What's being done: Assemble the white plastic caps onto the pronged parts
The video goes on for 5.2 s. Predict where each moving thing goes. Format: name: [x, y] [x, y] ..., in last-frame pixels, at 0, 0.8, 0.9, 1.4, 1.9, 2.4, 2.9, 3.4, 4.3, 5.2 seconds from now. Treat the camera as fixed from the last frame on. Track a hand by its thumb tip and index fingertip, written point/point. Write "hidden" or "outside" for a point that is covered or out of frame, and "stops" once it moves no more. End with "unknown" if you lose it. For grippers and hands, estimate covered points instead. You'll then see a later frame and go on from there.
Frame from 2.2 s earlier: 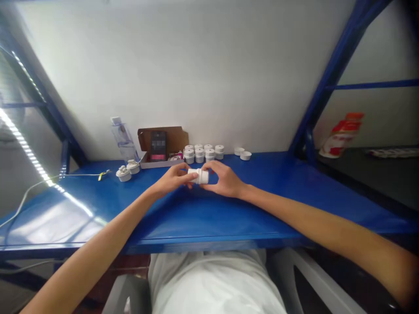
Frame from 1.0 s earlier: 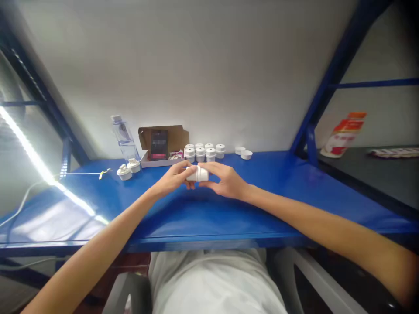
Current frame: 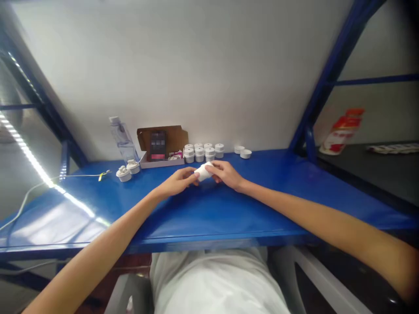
white plastic cap: [208, 169] [221, 154] [220, 153] stops
white pronged socket part: [201, 174] [221, 162] [220, 161] [220, 157] stops
white plastic cap: [245, 154] [245, 154] [245, 154] [238, 156] [232, 159] [210, 168] [202, 173] [203, 175] [206, 176] [205, 170]
white pronged socket part: [124, 174] [124, 174] [124, 174] [124, 174] [157, 177] [196, 179] [198, 182] [192, 175] [196, 175] [195, 169]
left hand: [203, 177]/[202, 176] [188, 161]/[194, 166] [188, 167]/[192, 165] [166, 170]/[166, 164] unknown
right hand: [205, 168]/[208, 174] [221, 161]/[226, 155] [221, 161]/[226, 156] [232, 156]/[232, 151] [231, 156]/[230, 159] [212, 171]/[208, 161] [202, 182]/[199, 168] [203, 183]/[200, 173] [200, 175]/[202, 181] [201, 169]/[199, 172]

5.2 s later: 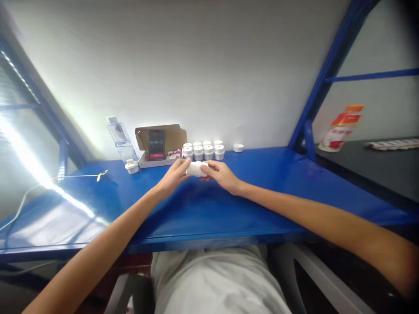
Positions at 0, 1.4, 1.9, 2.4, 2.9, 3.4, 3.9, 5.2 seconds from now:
white plastic cap: [203, 169] [229, 148] [229, 143] stops
white pronged socket part: [193, 168] [229, 155] [229, 150] stops
white plastic cap: [238, 147] hidden [239, 149] [218, 156] [202, 173] [203, 169] [205, 175] [206, 171]
white pronged socket part: [132, 167] hidden hidden [175, 173] [202, 181] [193, 173] stops
left hand: [192, 161]/[194, 167] [143, 162]/[132, 160] [139, 165]/[120, 160] [179, 177]/[175, 165] [204, 188]/[201, 165] [200, 175]/[194, 165] [203, 180]/[199, 170] [204, 180]/[196, 170]
right hand: [200, 169]/[198, 172] [231, 155]/[231, 154] [236, 157]/[241, 142] [214, 157]/[216, 153] [200, 168]/[196, 168] [203, 177]/[198, 166] [202, 164]/[202, 175] [202, 168]/[205, 171]

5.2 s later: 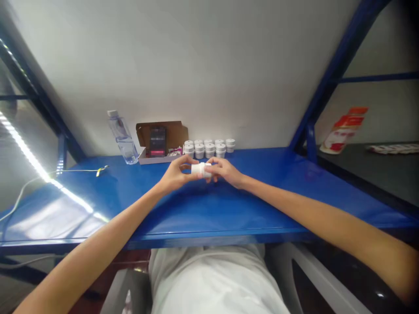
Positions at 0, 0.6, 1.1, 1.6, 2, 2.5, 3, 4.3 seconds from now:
white plastic cap: [207, 170] [234, 149] stops
white pronged socket part: [197, 171] [233, 155] stops
left hand: [204, 179]/[197, 169] [198, 178]/[193, 181] [190, 177]/[188, 177] [189, 178]/[188, 178] [189, 178]/[188, 178] [188, 179]/[188, 178] [189, 179]/[188, 178] [185, 162]/[181, 153]
right hand: [203, 167]/[205, 170] [233, 156]/[240, 154] [221, 169]/[230, 171] [220, 169]/[229, 171] [220, 169]/[229, 171] [219, 168]/[224, 171] [212, 179]/[205, 166] [212, 179]/[205, 165]

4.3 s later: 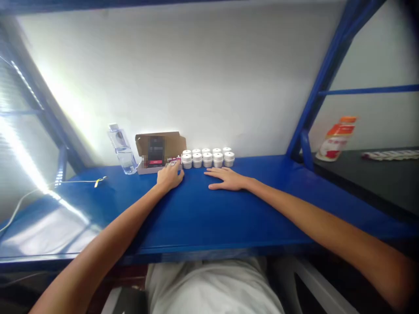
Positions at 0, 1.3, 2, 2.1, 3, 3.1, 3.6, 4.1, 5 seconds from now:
white plastic cap: [229, 156] [229, 157] [215, 172] [211, 174] [213, 175] [213, 174] [215, 166] [238, 159] [237, 155]
white pronged socket part: [229, 163] [228, 164] [215, 181] [207, 183] [206, 178] [206, 176] [195, 171] [192, 176] [175, 174]
left hand: [183, 170]/[180, 161] [183, 175]/[184, 175] [196, 178]/[200, 180] [199, 179]/[202, 181] [209, 184]/[207, 172] [209, 182]/[206, 171] [194, 168]/[192, 171] [195, 182]/[195, 171] [181, 178]/[178, 171]
right hand: [210, 188]/[203, 173] [226, 166]/[225, 161] [207, 176]/[209, 173] [205, 174]/[206, 175] [208, 162]/[207, 178] [208, 161]/[208, 177] [215, 172]/[211, 162] [235, 163]/[241, 155] [234, 165]/[233, 159]

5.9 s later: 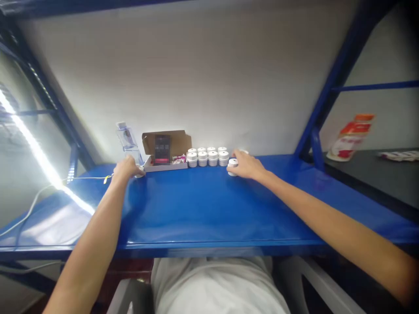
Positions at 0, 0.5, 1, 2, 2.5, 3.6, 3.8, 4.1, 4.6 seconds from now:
white plastic cap: [223, 155] [223, 155] [223, 155] [223, 155] [223, 157] [218, 172] [219, 178] [220, 182] [213, 168]
white pronged socket part: [223, 162] [223, 162] [223, 162] [223, 162] [223, 163] [209, 173] [210, 178] [213, 182] [205, 167]
white plastic cap: [233, 163] [218, 173] [212, 167] [246, 157] stops
white pronged socket part: [232, 172] [210, 175] [202, 171] [188, 163] [179, 171] [149, 171] stops
left hand: [146, 174]/[136, 165] [211, 181]/[204, 168] [208, 175]/[199, 177] [190, 165]/[189, 161] [183, 175]/[179, 167] [208, 183]/[206, 170] [215, 183]/[214, 173] [216, 190]/[217, 177] [210, 168]/[201, 171]
right hand: [229, 169]/[232, 160] [215, 157]/[218, 175] [210, 173]/[203, 164] [243, 160]/[251, 156] [222, 165]/[221, 155] [213, 161]/[213, 169] [211, 163]/[209, 174] [209, 165]/[207, 178] [209, 165]/[208, 168]

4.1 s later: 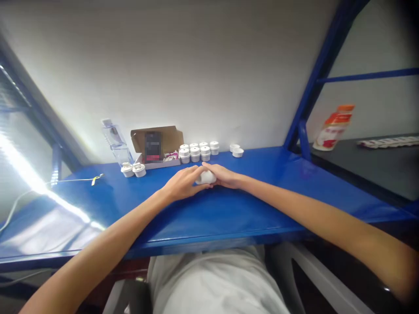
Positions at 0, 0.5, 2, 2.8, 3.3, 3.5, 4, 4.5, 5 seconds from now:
white plastic cap: [212, 177] [204, 163] [226, 150] [226, 150] [226, 150] [226, 150] [226, 150] [226, 150] hidden
white pronged socket part: [204, 178] [195, 163] [180, 167] [158, 167] [155, 168] stops
white plastic cap: [214, 145] [214, 145] [214, 145] [214, 145] [214, 154] [216, 156] [206, 170] [201, 162] [218, 153]
white pronged socket part: [215, 152] [215, 152] [215, 152] [215, 152] [215, 161] [217, 163] [200, 174] [193, 166] [184, 168]
left hand: [209, 185]/[209, 172] [201, 164]/[193, 167] [182, 172]/[178, 164] [161, 169]/[160, 162] [171, 165]/[168, 159] [189, 172]/[187, 164] [202, 179]/[204, 170] [201, 170]/[194, 166] [188, 166]/[187, 167]
right hand: [200, 161]/[200, 174] [200, 161]/[199, 164] [217, 166]/[219, 161] [216, 162]/[214, 149] [213, 156]/[217, 151] [214, 159]/[217, 154] [198, 158]/[203, 174] [198, 165]/[194, 158] [216, 159]/[213, 151]

